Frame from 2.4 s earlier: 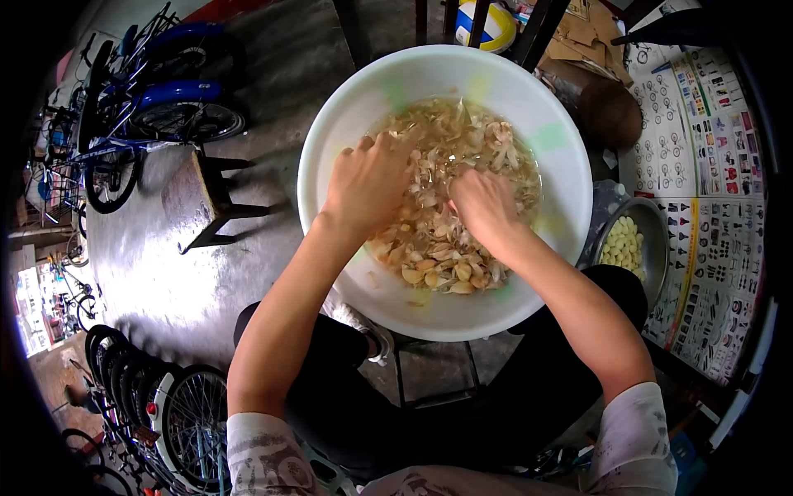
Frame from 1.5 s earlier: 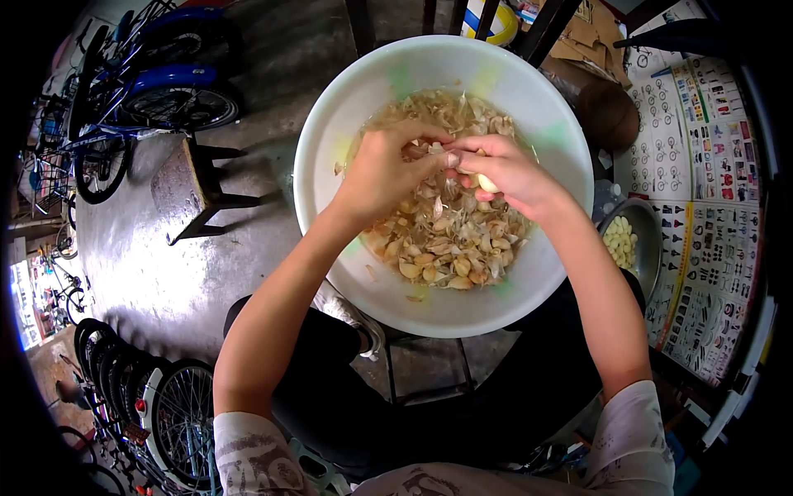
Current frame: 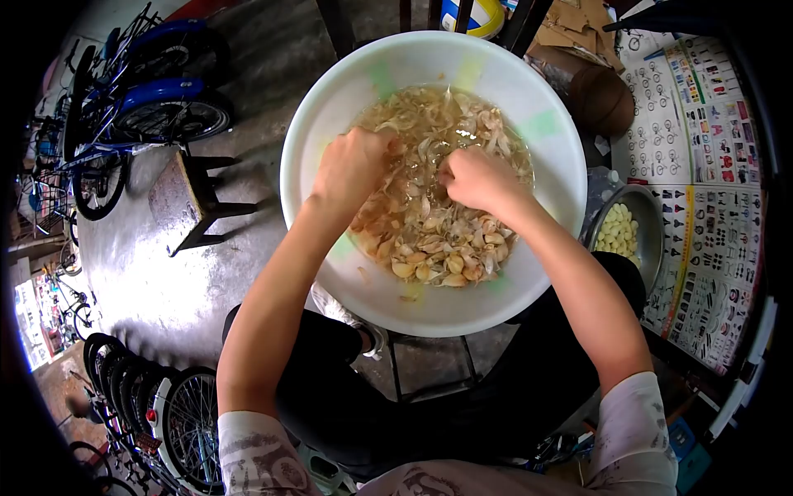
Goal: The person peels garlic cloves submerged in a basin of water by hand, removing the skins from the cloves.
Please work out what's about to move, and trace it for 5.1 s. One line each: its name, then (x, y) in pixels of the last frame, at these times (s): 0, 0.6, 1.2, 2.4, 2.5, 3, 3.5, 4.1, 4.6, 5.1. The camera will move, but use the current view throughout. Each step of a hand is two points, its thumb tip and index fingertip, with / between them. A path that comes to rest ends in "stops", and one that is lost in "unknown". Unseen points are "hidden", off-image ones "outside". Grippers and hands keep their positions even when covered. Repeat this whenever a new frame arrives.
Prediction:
garlic clove: hidden hidden (427, 135) (430, 178) (430, 181) (410, 144) (423, 158) (429, 146) (421, 140) (349, 121)
handful of peeled garlic cloves: hidden hidden (459, 153) hidden hidden (498, 153) (491, 161) (478, 144) (480, 142) (460, 152)
handful of peeled garlic cloves: hidden hidden (381, 149) hidden hidden (372, 154) (382, 159) (377, 160) (358, 149) (342, 139)
left hand: (382, 157)/(385, 148) (369, 166)/(379, 151) (421, 139)/(414, 134) (432, 193)/(427, 184) (434, 198)/(429, 191) (406, 143)/(409, 138) (438, 176)/(416, 150) (423, 158)/(419, 133) (418, 158)/(418, 141) (345, 116)/(360, 105)
right hand: (451, 177)/(458, 178) (457, 181)/(455, 180) (421, 148)/(428, 143) (443, 170)/(444, 164) (446, 182)/(448, 174) (463, 162)/(457, 152) (443, 157)/(448, 149) (449, 146)/(451, 131) (437, 143)/(437, 133) (450, 144)/(447, 133)

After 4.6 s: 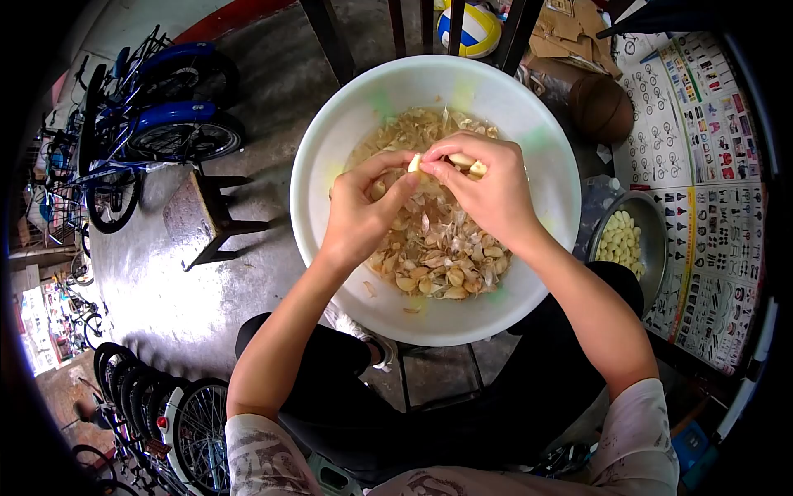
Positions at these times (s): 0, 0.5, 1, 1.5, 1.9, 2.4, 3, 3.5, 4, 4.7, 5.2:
garlic clove: (415, 162) (350, 146) (398, 159) (394, 160) (399, 165) (379, 160) hidden hidden hidden hidden hidden
garlic clove: hidden hidden hidden hidden hidden hidden hidden hidden (417, 160) (412, 173) (417, 178)
handful of peeled garlic cloves: (468, 162) (452, 173) (438, 181) (453, 166) (451, 168) (468, 181) (466, 180) (457, 172) (448, 164) hidden hidden
handful of peeled garlic cloves: (359, 172) (345, 163) hidden hidden hidden hidden hidden hidden (380, 176) (378, 182) (375, 181)
left hand: (414, 179)/(414, 163) (347, 142)/(360, 131) (385, 159)/(401, 154) (387, 160)/(392, 159) (393, 164)/(397, 172) (375, 152)/(383, 156) (368, 146)/(375, 155) (368, 157)/(376, 166) (411, 177)/(403, 171) (416, 181)/(416, 176) (411, 174)/(412, 180)
right hand: (429, 166)/(429, 156) (444, 165)/(441, 154) (401, 189)/(410, 177) (422, 169)/(428, 156) (420, 168)/(423, 162) (437, 186)/(427, 181) (439, 155)/(436, 170) (447, 189)/(442, 175) (421, 173)/(417, 156) (423, 175)/(414, 167) (433, 180)/(436, 178)

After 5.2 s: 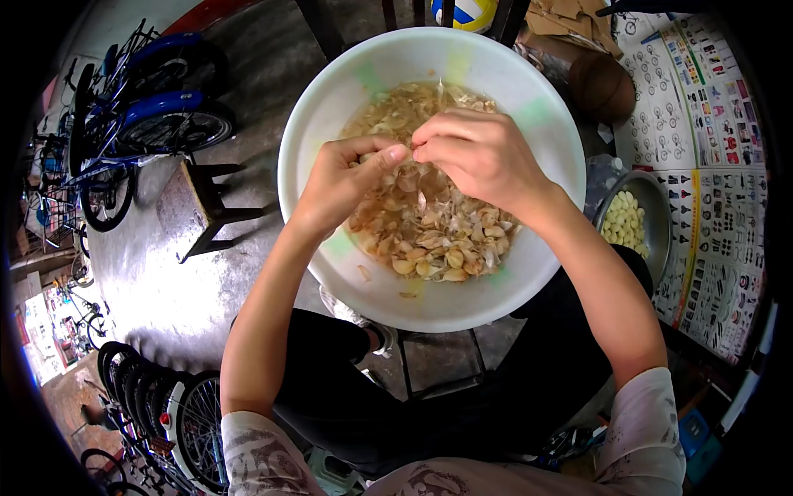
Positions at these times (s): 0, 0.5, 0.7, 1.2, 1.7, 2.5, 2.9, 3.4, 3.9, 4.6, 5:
garlic clove: (410, 153) (375, 131) (390, 140) (394, 141) (385, 132) (389, 138) (389, 141) (403, 147) (400, 149) (400, 136) (405, 144)
handful of peeled garlic cloves: hidden hidden (460, 135) (449, 147) (457, 142) (452, 145) (464, 151) (456, 153) (456, 149) (463, 137) (462, 143)
left hand: (403, 149)/(405, 156) (360, 117)/(379, 143) (373, 126)/(394, 146) (408, 143)/(414, 143) (375, 129)/(399, 127) (384, 139)/(406, 132) (393, 145)/(399, 136) (391, 152)/(401, 148) (389, 146)/(405, 152) (392, 144)/(404, 140) (406, 153)/(408, 140)
right hand: (427, 155)/(430, 152) (454, 147)/(450, 142) (426, 141)/(416, 121) (413, 149)/(412, 137) (416, 155)/(417, 148) (408, 151)/(409, 133) (399, 170)/(417, 152) (411, 159)/(404, 136) (403, 159)/(399, 137) (411, 143)/(403, 128) (423, 143)/(424, 138)

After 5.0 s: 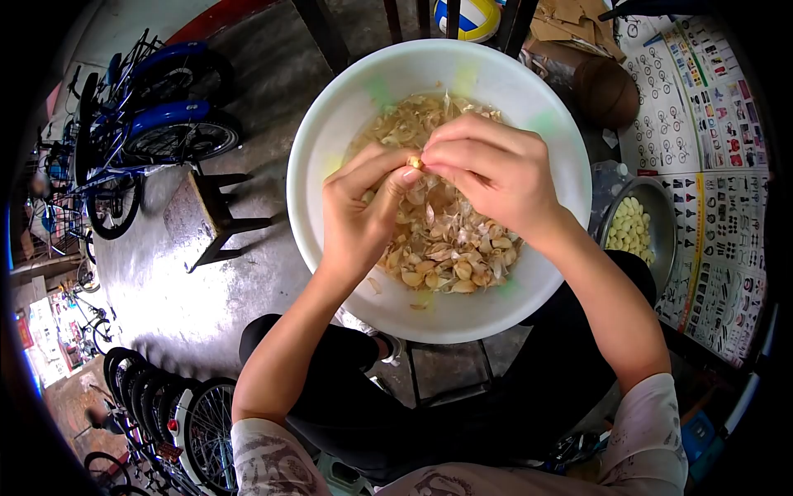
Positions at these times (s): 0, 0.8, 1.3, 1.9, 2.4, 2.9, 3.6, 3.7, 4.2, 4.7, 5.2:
garlic clove: (415, 162) (421, 167) (403, 155) (404, 164) (413, 185) (417, 186) (395, 155) (397, 159) (418, 182) (419, 170) (417, 164)
handful of peeled garlic cloves: (471, 161) (471, 172) (476, 168) (483, 163) (479, 173) (465, 188) (475, 188) (484, 185) (484, 184) (485, 184) (485, 171)
handful of peeled garlic cloves: hidden hidden hidden (375, 176) (370, 183) (372, 184) (359, 173) (357, 175) (356, 188) (355, 201) (359, 185)
left hand: (415, 171)/(418, 158) (423, 179)/(422, 171) (395, 162)/(411, 160) (408, 168)/(406, 157) (428, 200)/(410, 183) (431, 201)/(412, 187) (405, 171)/(397, 163) (405, 166)/(395, 159) (417, 195)/(411, 184) (407, 180)/(403, 174) (411, 175)/(404, 164)
right hand: (432, 162)/(434, 157) (434, 172)/(438, 160) (437, 174)/(438, 170) (429, 168)/(424, 154) (425, 186)/(421, 174) (427, 190)/(440, 182) (438, 193)/(443, 182) (440, 182)/(435, 173) (438, 186)/(435, 182) (429, 182)/(421, 161) (428, 167)/(423, 158)

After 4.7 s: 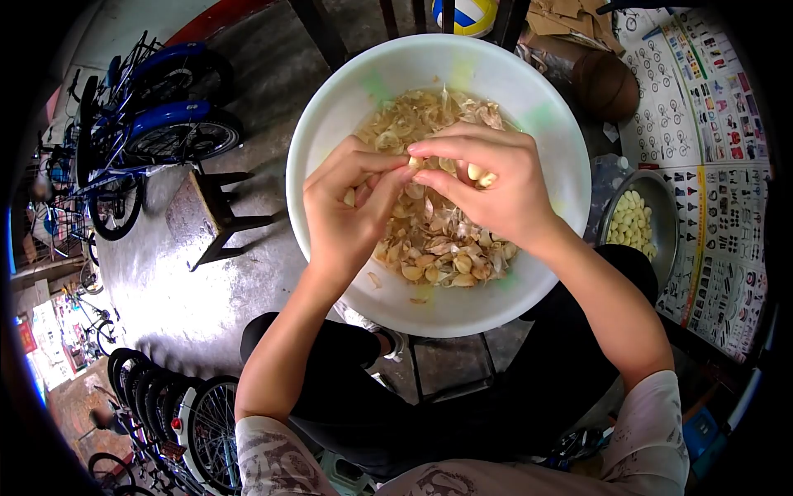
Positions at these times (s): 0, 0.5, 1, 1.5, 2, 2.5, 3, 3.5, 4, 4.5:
garlic clove: (415, 162) (413, 157) (405, 163) (382, 150) (414, 172) (416, 178) (415, 175) (417, 178) (414, 184) (417, 185)
handful of peeled garlic cloves: (481, 175) (481, 162) (472, 169) (477, 159) (473, 185) (475, 189) (472, 185) (471, 194) (476, 197) (474, 201)
handful of peeled garlic cloves: (352, 195) (356, 178) (349, 175) (342, 172) (360, 206) hidden hidden hidden hidden hidden
left hand: (403, 173)/(400, 166) (407, 168)/(401, 157) (410, 177)/(402, 154) (395, 163)/(387, 150) (411, 187)/(414, 160) (403, 192)/(411, 169) (407, 191)/(413, 170) (410, 191)/(415, 172) (412, 201)/(414, 181) (415, 205)/(418, 184)
right hand: (425, 174)/(416, 153) (424, 160)/(419, 150) (418, 166)/(408, 159) (430, 156)/(423, 143) (429, 177)/(422, 164) (436, 177)/(432, 172) (430, 177)/(433, 171) (435, 177)/(432, 175) (438, 182)/(434, 177) (436, 184)/(430, 178)

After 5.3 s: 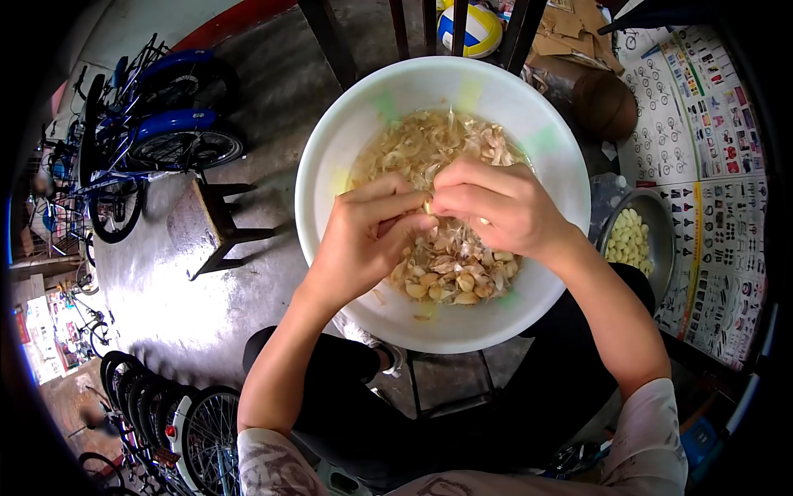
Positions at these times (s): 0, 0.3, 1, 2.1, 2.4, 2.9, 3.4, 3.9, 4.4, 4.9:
garlic clove: (429, 206) (413, 187) (427, 191) (413, 175) (413, 178) (412, 181) (423, 194) (431, 207) (423, 205) (379, 198)
handful of peeled garlic cloves: (484, 221) (479, 216) (490, 196) (465, 198) (469, 198) (463, 206) (466, 213) (479, 199) (486, 182) (487, 178)
handful of peeled garlic cloves: hidden (367, 212) (382, 217) (387, 191) hidden hidden hidden hidden hidden hidden
left hand: (431, 225)/(434, 202) (419, 204)/(421, 191) (422, 203)/(431, 194) (406, 180)/(419, 179) (403, 178)/(417, 176) (408, 181)/(429, 181) (419, 200)/(430, 212) (425, 205)/(428, 208) (419, 193)/(431, 215) (382, 171)/(387, 195)
right hand: (445, 204)/(445, 202) (443, 211)/(443, 203) (440, 194)/(438, 184) (421, 197)/(428, 208) (430, 195)/(434, 202) (430, 201)/(434, 201) (447, 208)/(446, 208) (455, 195)/(464, 202) (454, 181)/(461, 180) (467, 182)/(475, 180)

